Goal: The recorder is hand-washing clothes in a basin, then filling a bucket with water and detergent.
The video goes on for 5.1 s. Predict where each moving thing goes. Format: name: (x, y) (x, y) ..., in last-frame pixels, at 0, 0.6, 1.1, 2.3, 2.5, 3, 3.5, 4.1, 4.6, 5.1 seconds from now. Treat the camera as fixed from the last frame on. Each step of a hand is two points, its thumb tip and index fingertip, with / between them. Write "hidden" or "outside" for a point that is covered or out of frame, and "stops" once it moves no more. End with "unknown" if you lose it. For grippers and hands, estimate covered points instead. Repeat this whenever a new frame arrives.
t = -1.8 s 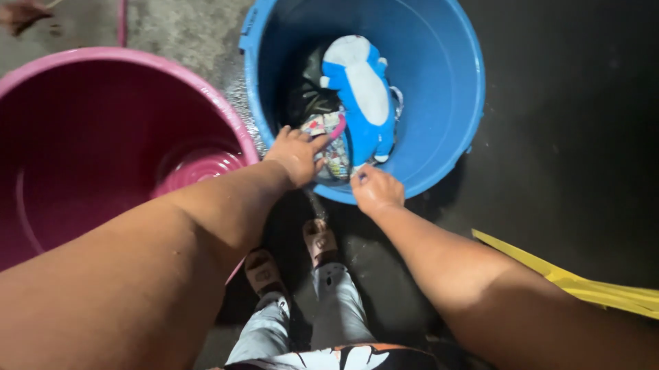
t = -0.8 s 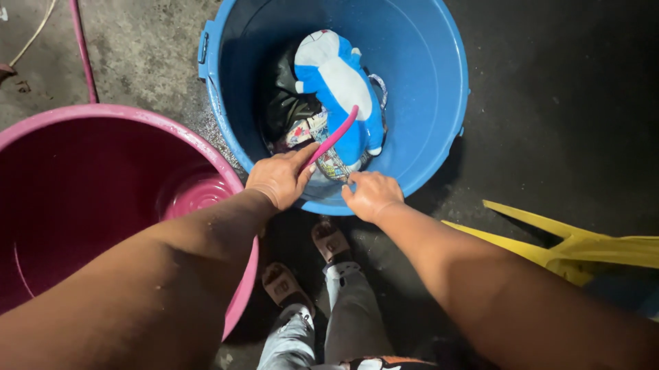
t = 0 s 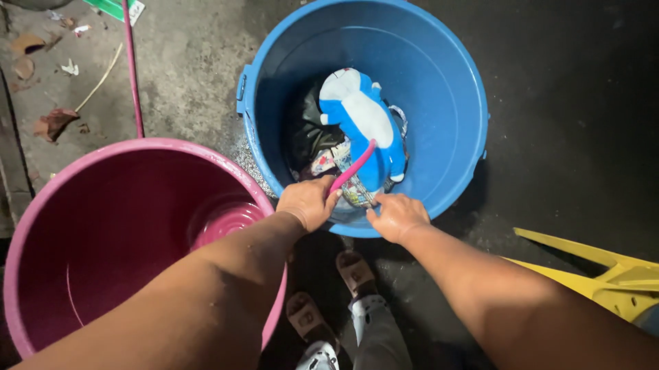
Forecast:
pink garden hose: (353, 169) (354, 167) (354, 166) (347, 159) (348, 159) (344, 142) (341, 136) (350, 150) (356, 166) (356, 163)
left hand: (340, 191)/(334, 185) (343, 192)/(334, 187) (343, 189)/(333, 186) (335, 181)/(326, 178) (336, 182)/(329, 174) (332, 176)/(323, 170) (330, 176)/(323, 169) (334, 181)/(327, 174) (340, 186)/(331, 179) (340, 185)/(333, 177)

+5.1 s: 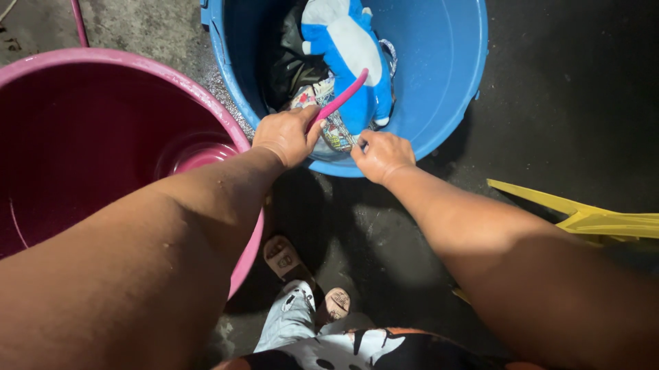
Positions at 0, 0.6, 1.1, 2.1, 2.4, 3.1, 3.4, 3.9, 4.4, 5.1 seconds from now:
pink garden hose: (342, 99) (349, 81) (330, 71) (330, 76) (330, 79) (327, 86) (325, 87) (328, 88) (327, 91) (74, 26)
left hand: (323, 123)/(316, 115) (323, 120)/(318, 103) (317, 112)/(307, 97) (316, 110)/(306, 102) (317, 111)/(308, 105) (316, 114)/(305, 110) (316, 114)/(304, 111) (318, 115)/(306, 112) (314, 118)/(303, 119) (305, 144)/(306, 143)

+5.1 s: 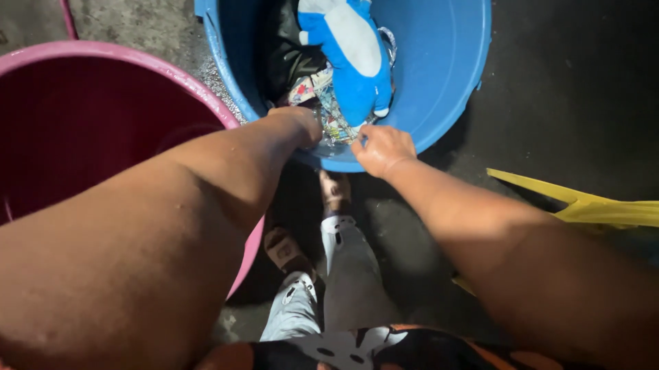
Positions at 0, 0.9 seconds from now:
pink garden hose: (68, 21) (145, 185)
left hand: (310, 139)/(311, 137) (329, 139)/(324, 125)

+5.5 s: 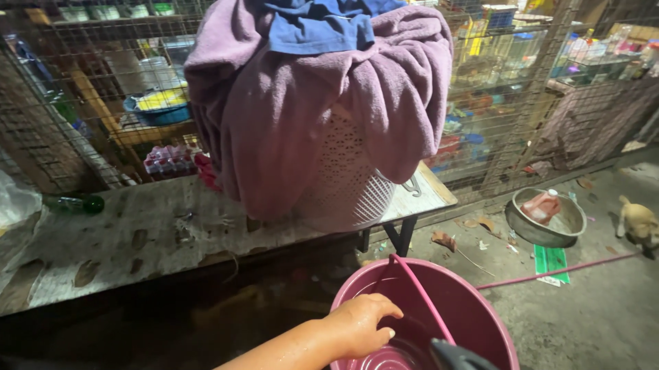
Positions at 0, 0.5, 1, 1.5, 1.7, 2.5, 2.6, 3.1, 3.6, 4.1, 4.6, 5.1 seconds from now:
pink garden hose: (424, 298) (442, 320) (448, 328) (451, 323) (458, 325) outside (545, 367) (551, 367) (531, 357) outside outside outside
left hand: (389, 334)/(398, 317) (407, 333)/(417, 316) (414, 336)/(425, 319) (422, 345)/(434, 327) (431, 355)/(443, 338) outside outside outside outside outside outside outside/(492, 364)

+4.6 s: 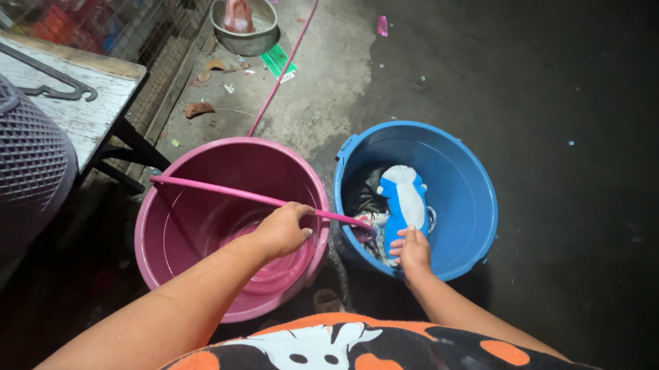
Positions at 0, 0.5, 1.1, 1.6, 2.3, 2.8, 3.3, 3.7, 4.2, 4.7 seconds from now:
pink garden hose: (323, 214) (304, 217) (224, 207) (220, 205) (97, 228) stops
white plastic bottle with yellow label: hidden hidden outside outside (212, 279) (268, 230) (284, 192) (276, 189) (265, 181) (254, 195)
green bottle cap: hidden hidden outside outside (185, 215) (220, 186) (261, 152) (238, 161) (202, 180) (234, 222)
left hand: (309, 233)/(312, 212) (300, 224)/(298, 194) (172, 280)/(161, 257) outside (198, 169)/(203, 150) (267, 147)/(268, 162) (270, 139)/(277, 118) (264, 149)/(239, 158) (209, 145)/(223, 153) (235, 186)/(259, 176)
right hand: (413, 227)/(398, 235) (373, 196)/(362, 201) (281, 197)/(276, 201) (277, 213)/(274, 215) (244, 295)/(208, 259) (272, 235)/(252, 225) (275, 212)/(279, 178) (270, 218)/(277, 185) (250, 211)/(260, 172) (246, 231)/(241, 185)

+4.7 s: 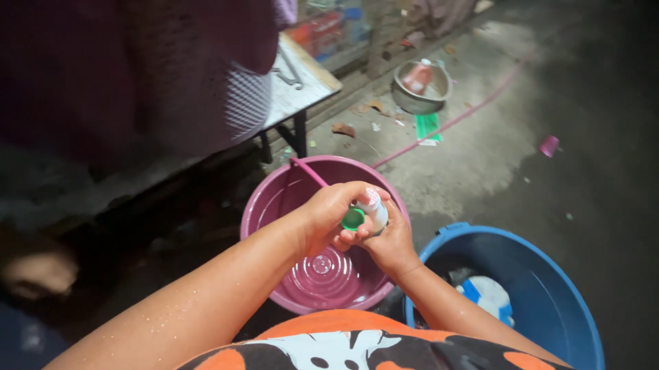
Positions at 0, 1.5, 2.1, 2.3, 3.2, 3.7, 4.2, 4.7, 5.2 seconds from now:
white plastic bottle with yellow label: (376, 211) (387, 226) (468, 263) (493, 271) hidden hidden (471, 333) (468, 325) (459, 284)
green bottle cap: (353, 219) (376, 241) hidden hidden hidden hidden (474, 336) (464, 325) (458, 294)
left hand: (370, 195)/(389, 199) (386, 213)/(395, 215) (473, 252)/(477, 260) (496, 261)/(501, 270) (543, 288)/(544, 299) (534, 297)/(531, 306) (479, 323)/(482, 325) (472, 312)/(481, 318) (462, 274)/(467, 275)
right hand: (345, 234)/(363, 199) (364, 242)/(368, 223) (430, 276)/(437, 261) (461, 279)/(461, 268) (484, 309)/(492, 302) (477, 323)/(482, 314) (444, 343)/(444, 327) (441, 335)/(443, 317) (426, 299)/(431, 284)

